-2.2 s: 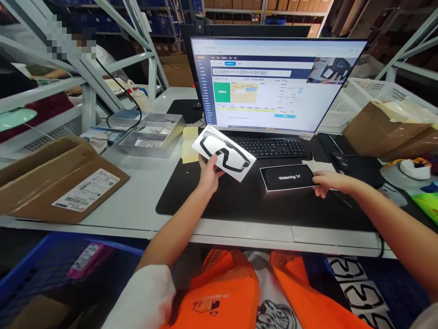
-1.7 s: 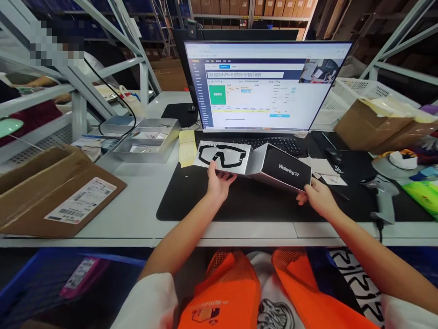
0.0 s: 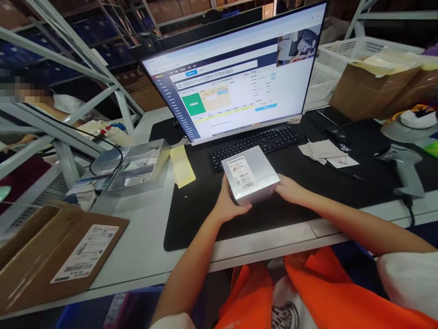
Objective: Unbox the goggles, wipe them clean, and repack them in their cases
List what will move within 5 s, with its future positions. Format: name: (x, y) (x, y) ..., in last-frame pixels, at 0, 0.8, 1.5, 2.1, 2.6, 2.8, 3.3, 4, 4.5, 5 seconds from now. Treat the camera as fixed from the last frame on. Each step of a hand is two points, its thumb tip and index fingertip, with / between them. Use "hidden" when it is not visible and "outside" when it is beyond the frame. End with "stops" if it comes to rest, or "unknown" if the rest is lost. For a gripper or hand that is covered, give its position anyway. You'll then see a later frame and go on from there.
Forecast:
silver box sleeve with goggles print: (250, 176) (249, 178) (249, 178) (249, 178) (249, 178) (249, 178) (249, 178) (254, 177) (290, 183) (265, 179)
yellow sticker sheets: (181, 165) (181, 165) (181, 165) (182, 162) (181, 166) (181, 169) (186, 187) stops
gray barcode scanner: (407, 167) (407, 167) (407, 167) (407, 167) (407, 167) (407, 167) (420, 168) outside (435, 201) (422, 164)
left hand: (250, 204)/(233, 173) (243, 207)/(240, 175) (171, 175)/(178, 170) (187, 160)/(177, 162) (179, 148)/(178, 151) (178, 157)/(180, 158) (185, 188)/(179, 185) (256, 201)/(224, 164) (276, 201)/(271, 167) (258, 203)/(238, 168)
right hand: (265, 182)/(263, 186) (331, 134)/(334, 123) (331, 135)/(331, 129) (331, 131)/(337, 124) (331, 133)/(336, 124) (332, 132)/(336, 124) (370, 131)/(372, 129) (414, 166)/(418, 166) (400, 225)/(370, 209) (407, 158)/(417, 171)

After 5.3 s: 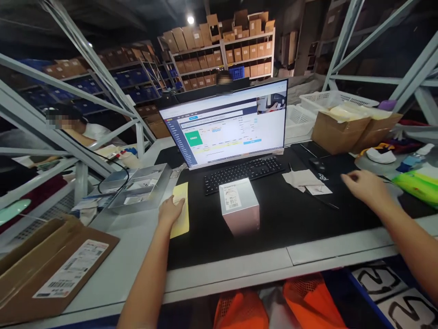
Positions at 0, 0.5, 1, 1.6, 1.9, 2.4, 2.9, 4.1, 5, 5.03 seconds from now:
yellow sticker sheets: (180, 209) (180, 209) (172, 204) (161, 197) (173, 200) (163, 200) (171, 201) (176, 198) (167, 199) (171, 200)
black computer mouse: (318, 165) (316, 164) (317, 164) (303, 171) hidden hidden hidden (304, 165) hidden hidden
right hand: (343, 175)/(347, 180) (314, 167)/(316, 159) (315, 166)/(317, 159) (271, 162)/(270, 153) (236, 161)/(233, 157) (168, 182)/(177, 186) (177, 183)/(182, 189) (179, 183)/(184, 187) (177, 170)/(179, 174) (178, 168)/(179, 171)

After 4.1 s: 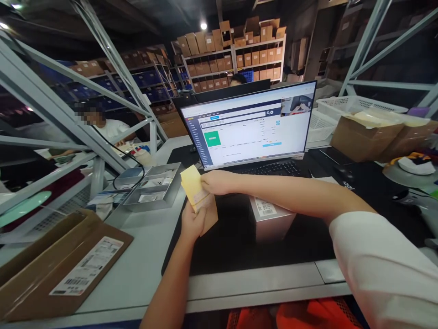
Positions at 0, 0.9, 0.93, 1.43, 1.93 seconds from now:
left hand: (205, 205)/(199, 196) (200, 204)/(189, 194) stops
right hand: (202, 183)/(206, 187) (203, 169)/(205, 173) (205, 167)/(207, 171) (281, 197)/(283, 200) (285, 206)/(278, 203)

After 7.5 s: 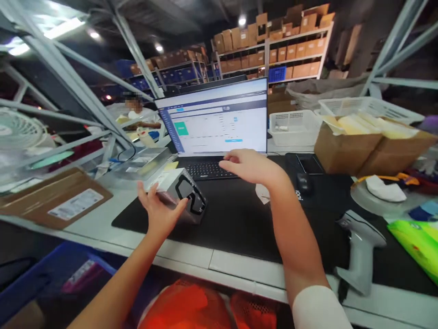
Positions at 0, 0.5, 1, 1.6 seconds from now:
silver box sleeve with goggles print: (181, 192) (166, 200) (152, 212) (162, 181)
left hand: (186, 200)/(160, 184) (157, 204)/(130, 190) (141, 220)/(114, 209) (143, 184)/(148, 182)

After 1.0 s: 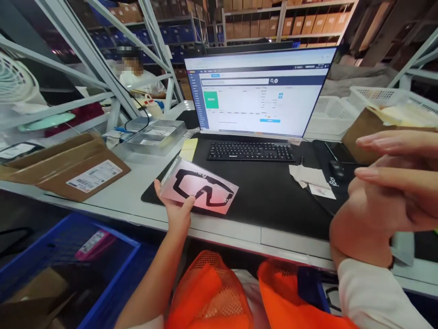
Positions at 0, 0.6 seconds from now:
silver box sleeve with goggles print: (199, 187) (209, 155)
left hand: (193, 194)/(157, 181) (192, 157)/(189, 156)
right hand: (389, 175)/(350, 179) (248, 182)/(252, 167)

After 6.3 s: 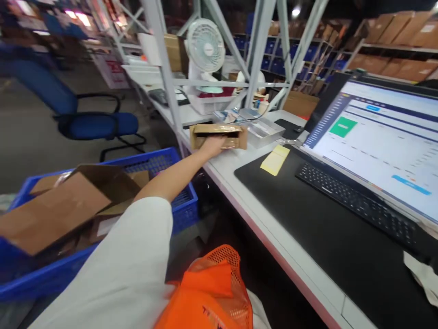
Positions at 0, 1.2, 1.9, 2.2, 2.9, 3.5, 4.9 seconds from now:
open cardboard shipping box with label: (219, 138) outside hidden hidden hidden hidden hidden

